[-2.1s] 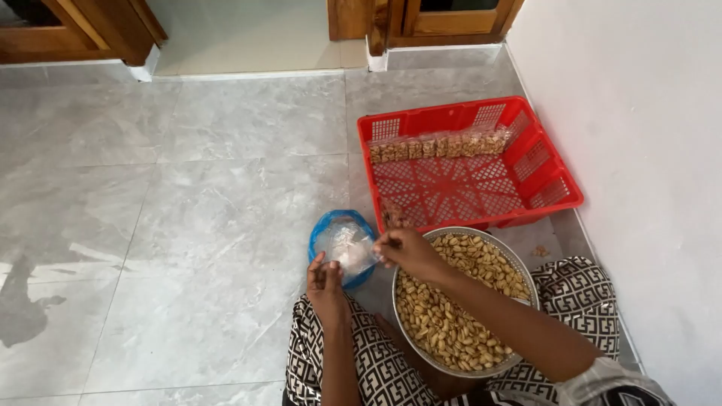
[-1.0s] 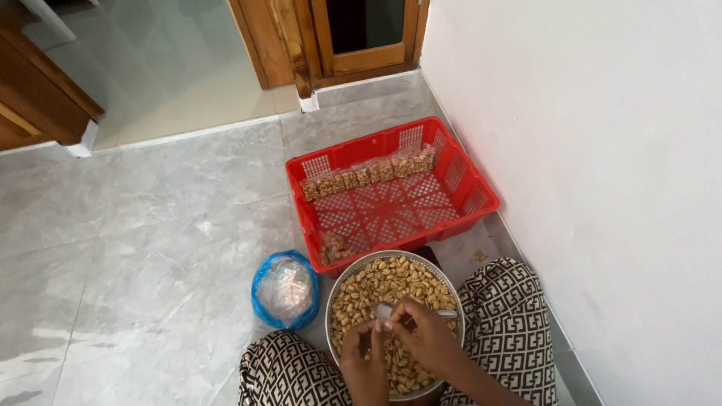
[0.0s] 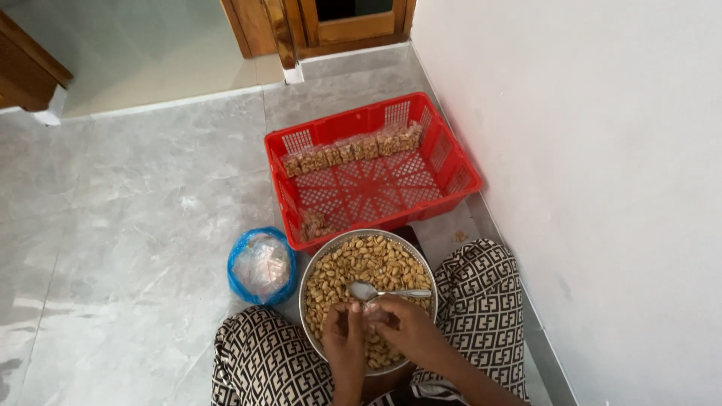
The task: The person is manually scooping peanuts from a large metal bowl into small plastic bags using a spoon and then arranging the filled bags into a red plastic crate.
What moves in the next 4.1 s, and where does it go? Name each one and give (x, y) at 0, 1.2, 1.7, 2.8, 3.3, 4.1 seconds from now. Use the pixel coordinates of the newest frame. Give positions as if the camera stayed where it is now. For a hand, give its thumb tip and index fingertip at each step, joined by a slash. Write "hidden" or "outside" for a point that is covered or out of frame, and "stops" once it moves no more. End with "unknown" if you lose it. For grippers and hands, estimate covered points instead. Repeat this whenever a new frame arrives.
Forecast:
small clear plastic bag: (371, 315) (363, 316) (359, 310) (349, 318) (342, 317) (325, 318)
metal spoon: (386, 292) (386, 292) (386, 292) (386, 292) (383, 291) (374, 365)
left hand: (354, 305)/(360, 314) (369, 318)/(363, 297) (365, 316)/(357, 299) (367, 319)/(352, 295) (362, 321)/(344, 303) (339, 319)/(321, 305)
right hand: (371, 324)/(363, 314) (364, 320)/(367, 325) (362, 318)/(363, 315) (401, 300)/(398, 288) (404, 300)/(407, 296) (396, 393)/(394, 380)

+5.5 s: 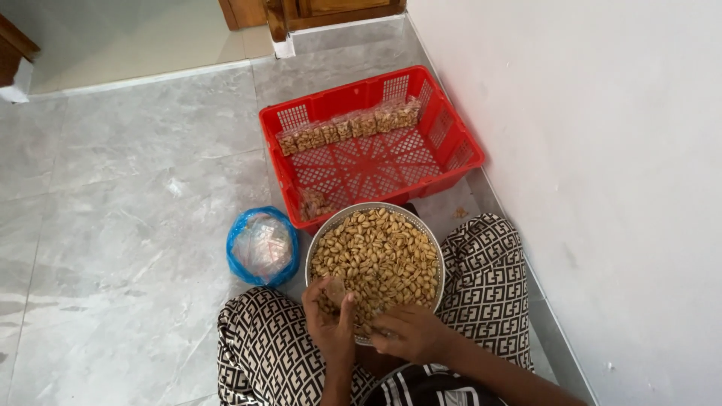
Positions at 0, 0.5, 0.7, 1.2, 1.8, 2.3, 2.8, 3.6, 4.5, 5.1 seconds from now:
small clear plastic bag: (333, 294) (340, 290) (348, 289) (352, 288) stops
metal spoon: (381, 333) (411, 245) (415, 250) (406, 255) (390, 263) (408, 252) (404, 265) (388, 262) (396, 276) (408, 255)
left hand: (348, 293)/(329, 281) (357, 293)/(338, 275) (363, 292)/(348, 273) (369, 292)/(353, 274) (371, 294)/(353, 274) (372, 292)/(356, 274) (370, 292)/(355, 275) (369, 293)/(352, 277) (368, 292)/(356, 276) (369, 293)/(350, 272)
right hand: (374, 340)/(376, 336) (428, 257)/(417, 251) (427, 252)/(421, 256) (432, 245)/(420, 250) (424, 268)/(409, 277) (423, 257)/(415, 254) (419, 260)/(409, 263) (421, 268)/(405, 268) (407, 273)/(403, 276) (440, 255)/(426, 255)

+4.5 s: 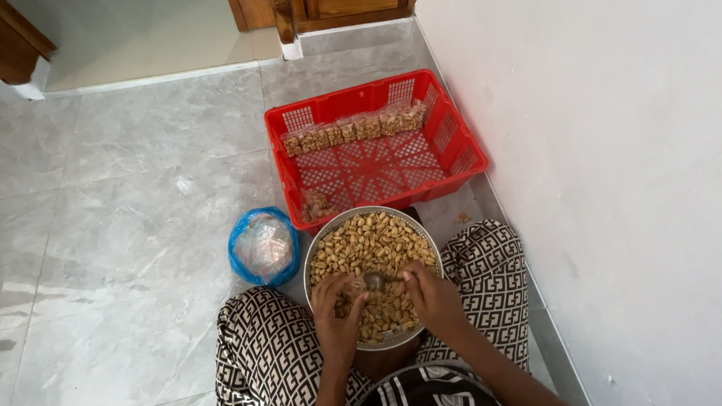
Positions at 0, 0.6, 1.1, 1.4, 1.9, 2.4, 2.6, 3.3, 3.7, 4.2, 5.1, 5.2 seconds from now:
small clear plastic bag: (353, 290) (353, 290) (354, 291) (355, 290) (356, 292) (378, 296) (379, 292) (390, 288) (393, 285) (390, 286) (354, 284) (354, 282)
metal spoon: (394, 279) (405, 258) (386, 269) (393, 256) (418, 258) (391, 257) (383, 270) (397, 261) (404, 257) (394, 256) (405, 256) (404, 264)
left hand: (366, 295)/(354, 278) (367, 295)/(348, 274) (368, 295)/(351, 280) (368, 293)/(354, 278) (337, 284)/(345, 263) (364, 282)/(386, 264) (366, 281)/(388, 270) (375, 274)/(396, 255) (377, 273)/(394, 248) (368, 269)/(396, 249) (369, 286)/(359, 251) (334, 279)/(352, 251)
right hand: (405, 277)/(401, 279) (437, 259)/(424, 259) (420, 280)/(401, 278) (428, 263)/(415, 262) (412, 278)/(402, 264) (392, 256)/(386, 250) (385, 271)/(376, 263) (397, 259)/(385, 259) (409, 246)/(400, 244) (395, 260)/(385, 259) (413, 269)/(412, 277) (409, 276)/(410, 278)

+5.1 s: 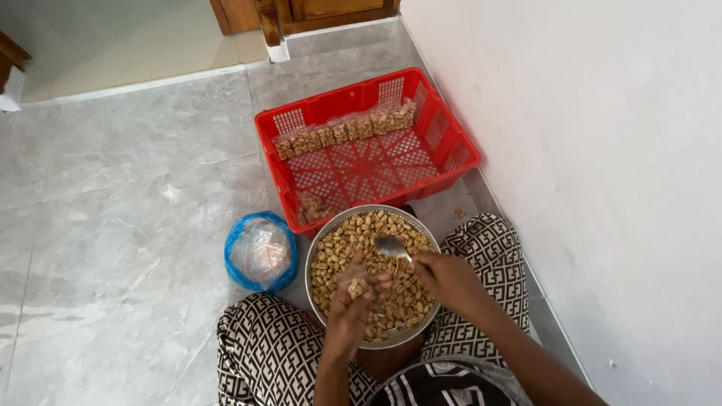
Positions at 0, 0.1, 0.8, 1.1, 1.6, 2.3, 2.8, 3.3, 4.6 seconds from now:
small clear plastic bag: (358, 285) (357, 283) (339, 283) (343, 284) (350, 285) (348, 287) (347, 287) (351, 286) (399, 297)
metal spoon: (406, 255) (405, 262) (382, 267) (386, 271) (381, 255) (399, 267) (395, 281) (380, 257) (403, 276)
left hand: (373, 287)/(360, 252) (338, 282)/(353, 252) (321, 284)/(336, 257) (328, 286)/(337, 257) (338, 287)/(344, 255) (335, 285)/(343, 256) (338, 285)/(340, 256) (342, 286)/(344, 263) (388, 288)/(393, 287)
right hand: (415, 268)/(413, 275) (411, 274)/(412, 277) (408, 291)/(384, 268) (399, 288)/(384, 268) (397, 270)/(384, 255) (424, 284)/(400, 266) (407, 287)/(393, 281) (398, 271)/(384, 258) (403, 282)/(403, 282)

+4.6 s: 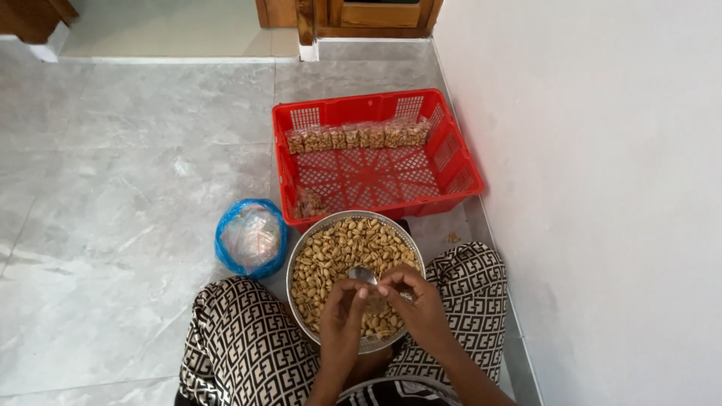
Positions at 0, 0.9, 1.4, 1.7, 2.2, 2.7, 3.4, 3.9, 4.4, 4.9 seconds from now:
left hand: (364, 291)/(369, 291) (367, 288)/(369, 291) (357, 284)/(369, 284) (362, 285)/(366, 288) (362, 285)/(365, 285) (354, 286)/(367, 285) (360, 289)/(369, 288) (358, 288)/(368, 287) (349, 286)/(355, 279) (356, 291)/(356, 274)
right hand: (379, 288)/(380, 289) (374, 285)/(374, 297) (373, 283)/(369, 290) (370, 281)/(370, 290) (367, 280)/(366, 285) (381, 279)/(368, 288) (379, 281)/(370, 290) (375, 283)/(371, 291) (371, 297)/(372, 284) (376, 296)/(370, 286)

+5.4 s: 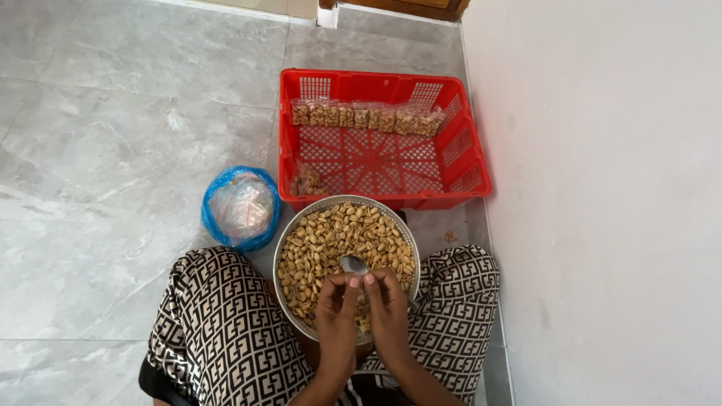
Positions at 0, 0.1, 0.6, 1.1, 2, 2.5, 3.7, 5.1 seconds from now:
small clear plastic bag: (362, 298) (361, 297) (357, 296) (359, 296) (360, 276) (356, 278) (359, 278) (361, 292)
left hand: (356, 281)/(360, 282) (352, 280)/(359, 282) (348, 279)/(358, 283) (354, 279)/(359, 281) (357, 289)/(359, 277) (357, 294)/(355, 274) (353, 292)/(351, 272) (361, 295)/(362, 290)
right hand: (371, 281)/(360, 284) (372, 279)/(361, 285) (359, 278)/(355, 288) (372, 275)/(360, 291) (358, 289)/(349, 282) (356, 294)/(352, 295) (357, 295)/(361, 291) (363, 289)/(365, 296)

